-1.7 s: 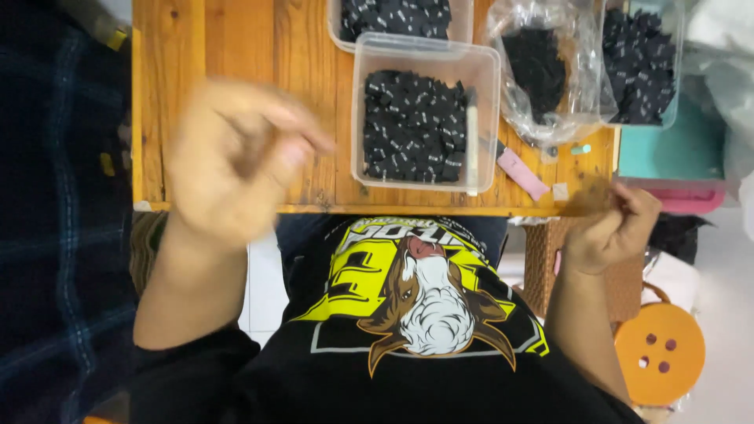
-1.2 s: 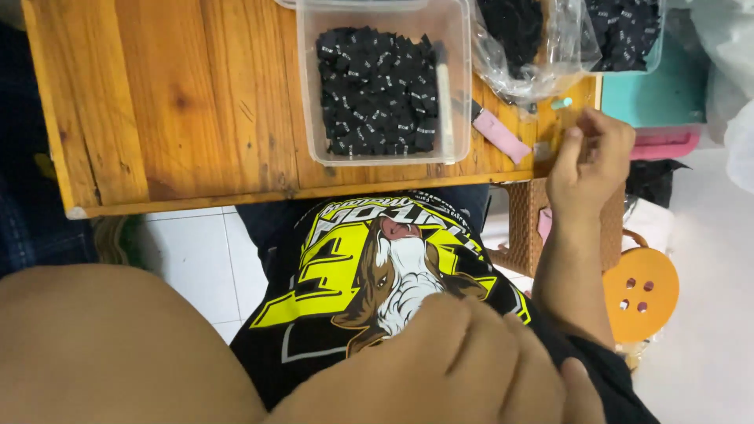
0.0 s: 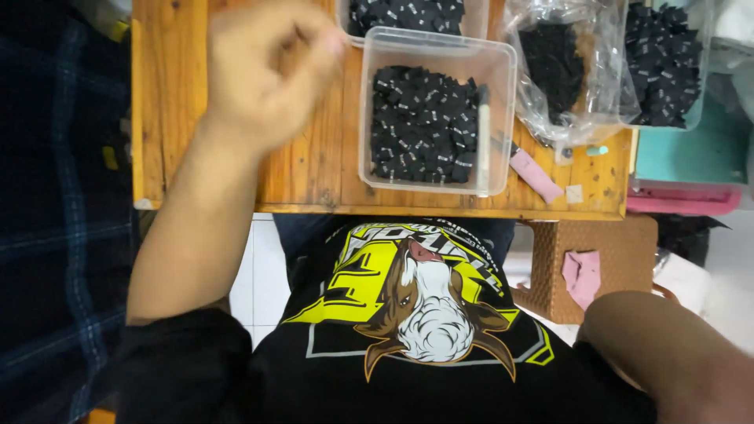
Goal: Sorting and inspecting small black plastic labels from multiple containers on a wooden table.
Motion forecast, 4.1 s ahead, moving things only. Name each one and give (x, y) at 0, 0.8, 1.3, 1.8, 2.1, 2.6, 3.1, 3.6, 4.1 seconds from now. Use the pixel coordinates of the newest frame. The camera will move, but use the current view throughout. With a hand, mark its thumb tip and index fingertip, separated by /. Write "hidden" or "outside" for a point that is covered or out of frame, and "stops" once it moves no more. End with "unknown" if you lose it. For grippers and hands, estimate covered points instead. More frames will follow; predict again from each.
bunch of small black labels: hidden hidden hidden hidden hidden (436, 95) (441, 89) (445, 90) (454, 85)
left hand: (341, 41)/(338, 62) (338, 42)/(334, 2) (340, 49)/outside (338, 45)/(334, 1) (322, 36)/outside (414, 97)/(428, 76) (426, 96)/(429, 80) (424, 98)/(431, 82) (409, 81)/(416, 71)
right hand: (752, 309)/outside (456, 141)/(447, 104) (480, 129)/(481, 84) (433, 161)/(409, 109) (426, 134)/(425, 129) (442, 95)/(438, 89) (446, 88)/(444, 78) (426, 103)/(427, 88) (434, 93)/(443, 94)

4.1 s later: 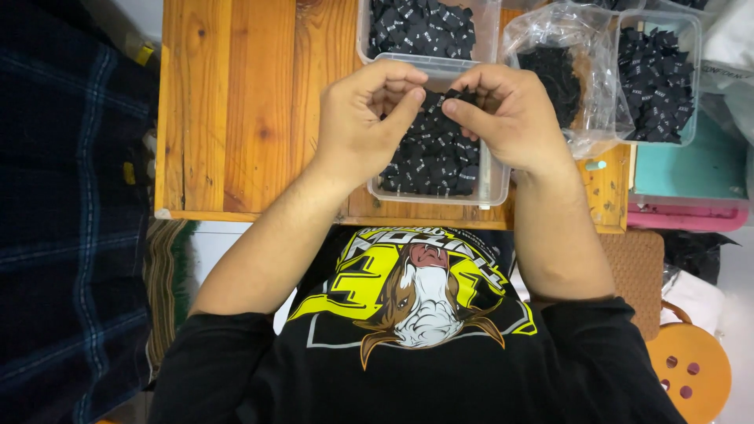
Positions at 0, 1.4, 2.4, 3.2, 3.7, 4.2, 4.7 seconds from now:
pink-handled thread snips: hidden hidden hidden (520, 179) (605, 186) (590, 149) (596, 142)
bunch of small black labels: (461, 97) (469, 100) (469, 120) hidden hidden hidden hidden
small black label: hidden (446, 103) (409, 84) (493, 71) (548, 80) (597, 88) (602, 98)
left hand: (420, 92)/(426, 82) (434, 108)/(445, 103) (419, 88)/(418, 64) (489, 71)/(495, 68) (570, 67)/(570, 64) (595, 88)/(592, 95) (595, 99)/(597, 105)
right hand: (442, 104)/(450, 104) (456, 106)/(464, 105) (449, 129)/(442, 111) (516, 194)/(528, 174) (596, 198)/(604, 172) (587, 151)/(596, 132) (590, 148)/(598, 129)

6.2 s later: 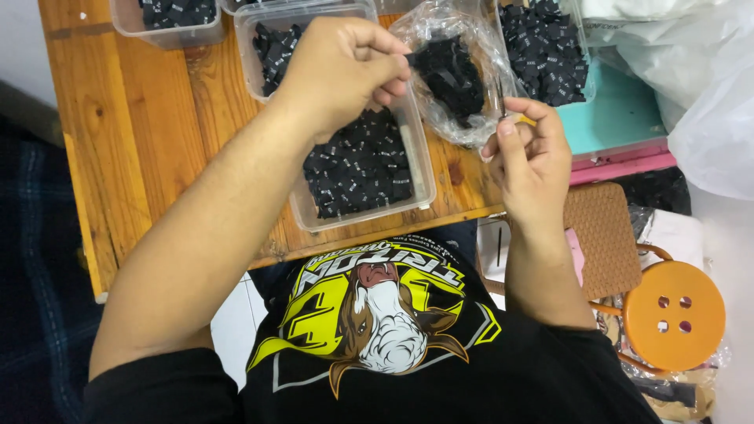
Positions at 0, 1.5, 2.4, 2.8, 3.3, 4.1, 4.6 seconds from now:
pink-handled thread snips: (505, 118) (488, 132) (482, 129) stops
small black label: (412, 58) (483, 93) (478, 92) stops
left hand: (405, 64)/(411, 62) (480, 92)/(477, 100) (474, 92)/(474, 100) (472, 93)/(472, 102) stops
right hand: (506, 121)/(506, 107) (493, 142)/(488, 123) (487, 139)/(471, 117) stops

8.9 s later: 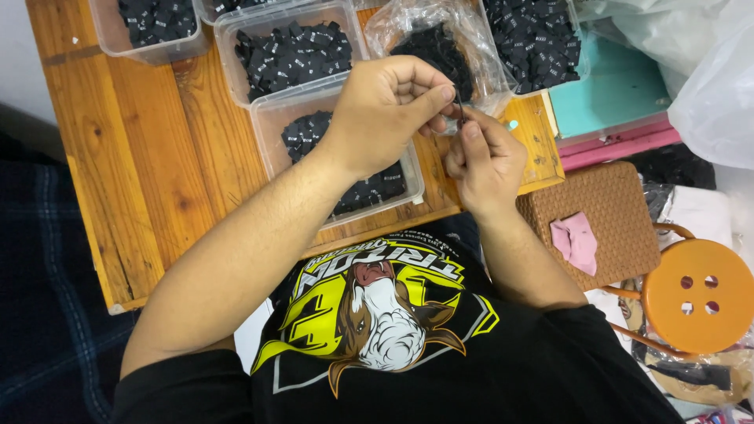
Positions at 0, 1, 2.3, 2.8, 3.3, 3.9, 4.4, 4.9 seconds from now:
pink-handled thread snips: (463, 119) (466, 119) (476, 118) (474, 151) (452, 174) (419, 173) stops
small black label: (455, 91) (455, 92) (448, 83) (431, 71) hidden hidden hidden hidden
left hand: (452, 91)/(453, 97) (451, 92)/(449, 100) (442, 81)/(448, 90) (427, 73)/(432, 79) (304, 43)/(322, 36) (289, 55)/(285, 64) (273, 86)/(286, 81) (314, 130)/(316, 118)
right hand: (471, 127)/(456, 111) (474, 125)/(455, 110) (472, 122)/(479, 93) (461, 152)/(490, 132) (447, 178)/(457, 158) (437, 161)/(434, 158) (362, 151)/(367, 139) (330, 126)/(324, 122)

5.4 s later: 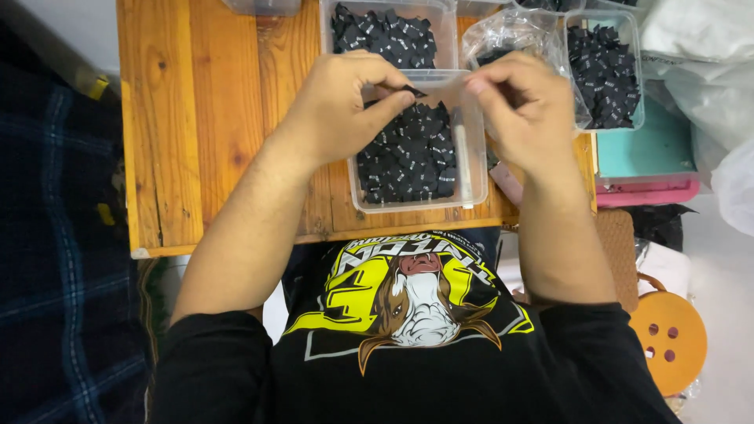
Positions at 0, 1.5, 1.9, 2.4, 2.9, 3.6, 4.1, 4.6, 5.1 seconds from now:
left hand: (412, 95)/(414, 99) (405, 90)/(408, 83) (415, 95)/(415, 93) (386, 43)/(392, 34) (408, 95)/(415, 76) (388, 71)/(407, 59) (391, 58)/(410, 55) (404, 69)/(404, 77) (394, 64)/(406, 43)
right hand: (473, 81)/(471, 85) (417, 103)/(418, 107) (416, 110)/(416, 111) (413, 110)/(413, 108) (414, 101)/(404, 84) (421, 96)/(416, 77) (416, 104)/(422, 48) (416, 106)/(419, 42) (419, 100)/(426, 37)

